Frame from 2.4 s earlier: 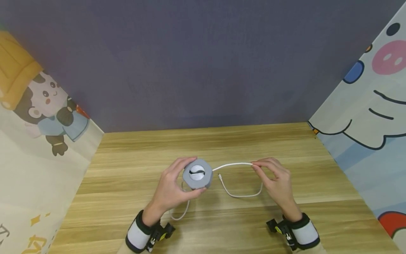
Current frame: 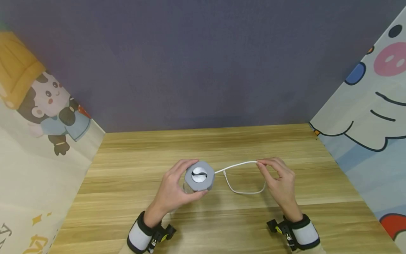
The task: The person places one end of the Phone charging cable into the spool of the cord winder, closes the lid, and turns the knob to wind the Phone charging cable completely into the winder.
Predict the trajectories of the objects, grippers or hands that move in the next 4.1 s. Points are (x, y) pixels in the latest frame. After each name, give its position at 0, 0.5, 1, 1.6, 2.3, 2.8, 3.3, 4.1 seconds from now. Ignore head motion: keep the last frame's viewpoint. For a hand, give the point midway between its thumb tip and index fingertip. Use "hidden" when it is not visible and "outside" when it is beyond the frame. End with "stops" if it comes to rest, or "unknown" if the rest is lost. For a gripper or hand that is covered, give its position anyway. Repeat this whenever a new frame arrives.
white phone charging cable: (235, 165) (233, 164) (227, 165) (221, 171) (220, 173) (222, 173) (222, 174) (225, 170)
right hand: (260, 165) (256, 169) (239, 176) (226, 173) (224, 174) (225, 174) (226, 174) (232, 170)

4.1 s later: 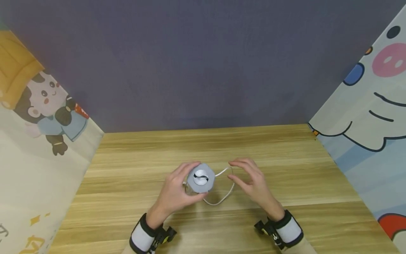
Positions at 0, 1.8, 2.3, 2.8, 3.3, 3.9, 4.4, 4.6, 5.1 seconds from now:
gray hexagonal cord winder: (201, 179) (210, 174) (194, 163) (175, 156) (164, 154) (161, 155) (152, 154) (149, 155) (147, 156)
white phone charging cable: (224, 171) (222, 186) (226, 179) (217, 173) (212, 164) (212, 164) (210, 163) (208, 165) (208, 168)
left hand: (205, 180) (214, 175) (197, 163) (176, 155) (165, 153) (161, 154) (151, 154) (149, 154) (146, 155)

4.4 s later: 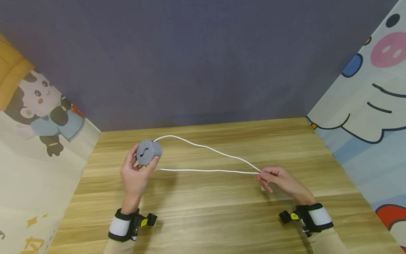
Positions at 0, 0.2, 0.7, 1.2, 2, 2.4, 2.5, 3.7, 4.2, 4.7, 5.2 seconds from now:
gray hexagonal cord winder: (148, 152) (145, 153) (144, 154) (141, 154) (141, 154) (143, 154) (145, 154) (205, 172) (222, 190) stops
white phone charging cable: (207, 159) (206, 162) (206, 165) (206, 165) (207, 164) (208, 162) (208, 162) (217, 150) (208, 163) (208, 166) (208, 166)
left hand: (148, 152) (145, 153) (143, 154) (140, 153) (139, 153) (142, 153) (144, 153) (206, 173) (224, 192) stops
right hand: (263, 180) (265, 183) (269, 187) (273, 185) (276, 178) (275, 177) (274, 176) (233, 152) (221, 147) (220, 149) (219, 151)

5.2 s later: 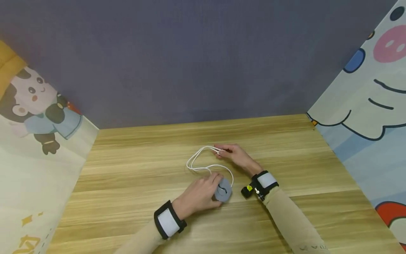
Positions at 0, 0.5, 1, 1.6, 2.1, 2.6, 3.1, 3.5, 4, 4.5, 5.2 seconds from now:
gray hexagonal cord winder: (221, 190) (219, 187) (218, 186) (219, 186) (220, 186) (219, 181) (218, 173) (218, 168) (217, 168) (217, 172) (217, 176)
white phone charging cable: (207, 165) (210, 163) (209, 162) (210, 162) (210, 162) (210, 158) (209, 152) (205, 148) (200, 150) (213, 155) (213, 155)
left hand: (225, 191) (221, 189) (220, 189) (222, 188) (227, 189) (225, 183) (224, 173) (223, 167) (220, 169) (216, 173) (209, 177)
right hand: (218, 149) (219, 153) (218, 153) (226, 154) (227, 156) (235, 158) (223, 176) (219, 170) (220, 171) (220, 173) (220, 177)

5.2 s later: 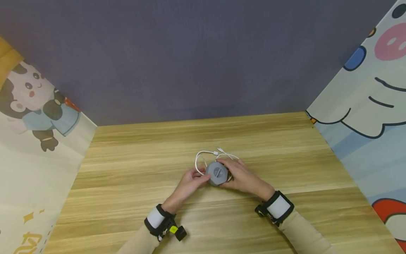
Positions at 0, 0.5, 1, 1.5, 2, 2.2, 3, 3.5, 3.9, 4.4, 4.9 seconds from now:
gray hexagonal cord winder: (217, 174) (217, 174) (217, 175) (218, 174) (220, 167) (221, 166) (221, 165) (220, 166) stops
white phone charging cable: (213, 153) (211, 154) (211, 153) (212, 153) (217, 151) (217, 152) (215, 183) stops
left hand: (209, 174) (200, 170) (201, 165) (215, 165) (216, 158) (215, 157) (218, 161) (218, 163) (215, 164) stops
right hand: (220, 175) (220, 175) (219, 176) (220, 175) (224, 168) (224, 167) (224, 167) (223, 169) stops

